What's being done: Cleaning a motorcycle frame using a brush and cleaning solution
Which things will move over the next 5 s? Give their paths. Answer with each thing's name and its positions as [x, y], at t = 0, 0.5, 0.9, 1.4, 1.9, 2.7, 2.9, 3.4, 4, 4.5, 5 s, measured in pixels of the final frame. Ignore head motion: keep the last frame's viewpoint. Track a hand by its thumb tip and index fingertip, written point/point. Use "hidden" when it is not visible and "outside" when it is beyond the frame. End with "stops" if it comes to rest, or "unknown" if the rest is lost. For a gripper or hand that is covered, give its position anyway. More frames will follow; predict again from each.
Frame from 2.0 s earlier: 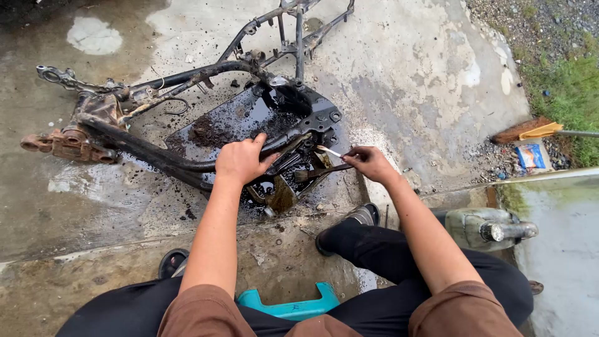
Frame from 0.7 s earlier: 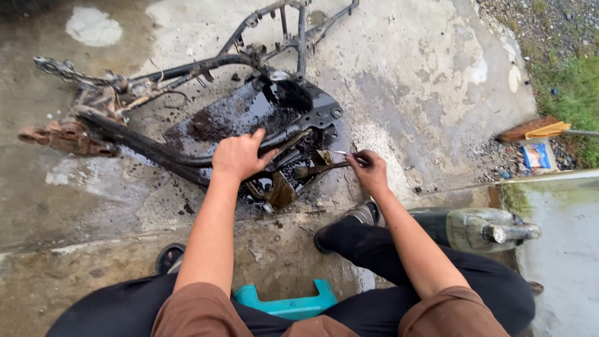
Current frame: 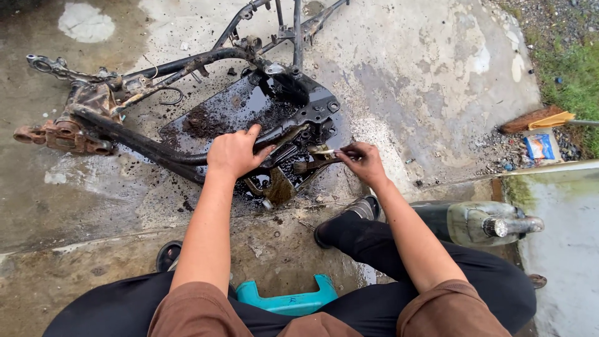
white and purple toothbrush: [335, 152] [336, 150] [342, 149] [345, 146] [346, 145] [337, 151] [353, 144] [359, 142] [332, 157] [317, 159] [350, 148]
right hand: [333, 155]/[338, 152] [335, 155]/[340, 152] [340, 152]/[345, 149] [344, 150]/[349, 147] [344, 149]/[349, 146] [336, 155]/[341, 150] [353, 148]/[357, 147] [364, 146]/[363, 149] [334, 158]/[336, 156] [323, 157]/[326, 161] [362, 156]/[364, 153]

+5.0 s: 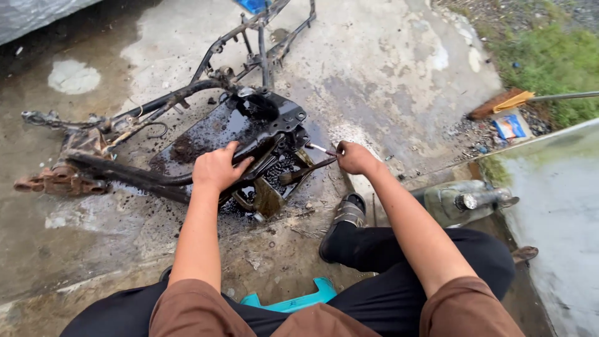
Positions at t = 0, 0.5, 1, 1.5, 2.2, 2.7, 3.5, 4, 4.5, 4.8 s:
white and purple toothbrush: [325, 151] [320, 155] [323, 147] [314, 152] [313, 158] [318, 158] [318, 158] [306, 158] stops
right hand: [337, 155]/[339, 154] [325, 159]/[329, 155] [330, 151]/[332, 148] [318, 159]/[321, 158] [315, 162]/[319, 160] [319, 161]/[321, 158] [321, 162]/[325, 158] [312, 162]/[315, 159] [308, 167]/[313, 166] [309, 164]/[313, 164]

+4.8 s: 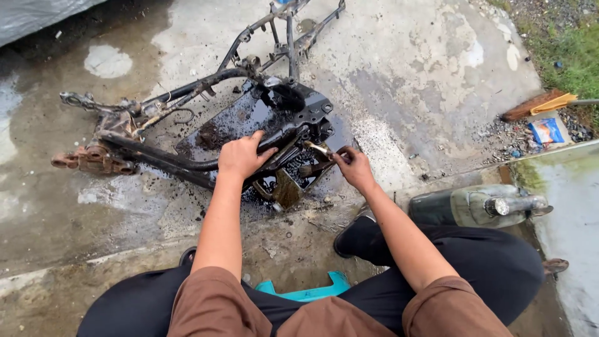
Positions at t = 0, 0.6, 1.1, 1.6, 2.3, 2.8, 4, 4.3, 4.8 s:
white and purple toothbrush: [326, 151] [318, 158] [315, 157] [315, 144] [312, 146] [306, 153] [315, 146] [314, 151] [325, 143]
right hand: [331, 155]/[335, 155] [322, 168]/[326, 166] [320, 168]/[325, 168] [320, 149]/[326, 150] [316, 160]/[323, 159] [306, 165]/[313, 168] [319, 158]/[325, 160] [319, 156]/[324, 154] [329, 148]/[335, 150]

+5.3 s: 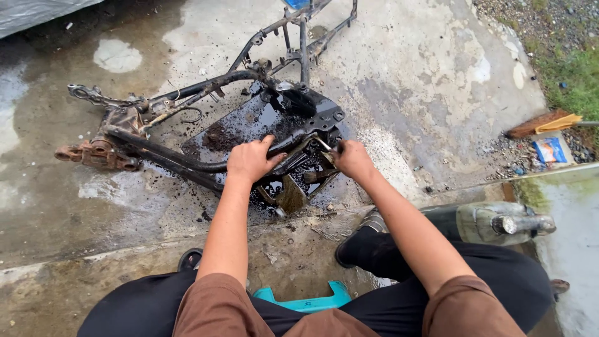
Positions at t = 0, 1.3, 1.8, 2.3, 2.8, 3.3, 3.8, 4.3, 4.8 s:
white and purple toothbrush: [328, 147] [327, 148] [320, 141] [318, 144] [320, 144] [319, 147] [314, 151] [308, 156] [308, 154]
right hand: [331, 158]/[336, 159] [328, 159]/[336, 164] [326, 153]/[329, 153] [322, 154]/[327, 155] [324, 152]/[330, 154] [325, 156]/[330, 156] [323, 170]/[324, 164] [309, 166]/[304, 175] [305, 163]/[304, 168]

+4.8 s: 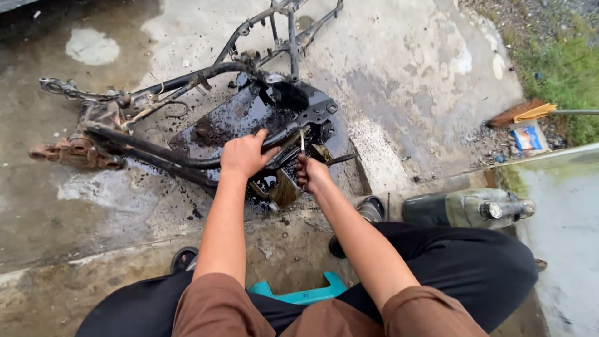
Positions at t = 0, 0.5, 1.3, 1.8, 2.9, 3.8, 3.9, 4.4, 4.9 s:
white and purple toothbrush: [302, 148] [302, 152] [301, 156] [301, 150] [303, 144] [318, 147] [322, 144] [322, 146] [314, 154]
right hand: [300, 157]/[298, 162] [303, 163]/[300, 176] [298, 166]/[294, 176] [301, 159]/[297, 169] [300, 150]/[299, 154] [325, 155]/[325, 155] [332, 152]/[331, 154] [330, 145]/[332, 149] [323, 157]/[324, 158]

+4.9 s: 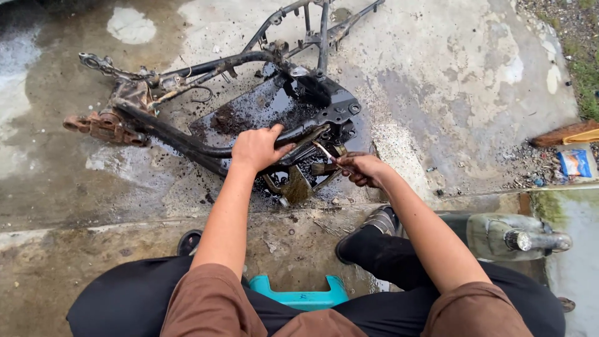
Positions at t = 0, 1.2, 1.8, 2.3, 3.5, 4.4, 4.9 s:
white and purple toothbrush: [330, 156] [359, 153] [355, 112] [341, 127] [363, 141] [374, 119] [363, 123]
right hand: [340, 161]/[341, 162] [368, 164]/[370, 164] [369, 128]/[362, 121] [353, 142]/[345, 139] [376, 157]/[366, 151] [389, 134]/[385, 130] [381, 135]/[375, 133]

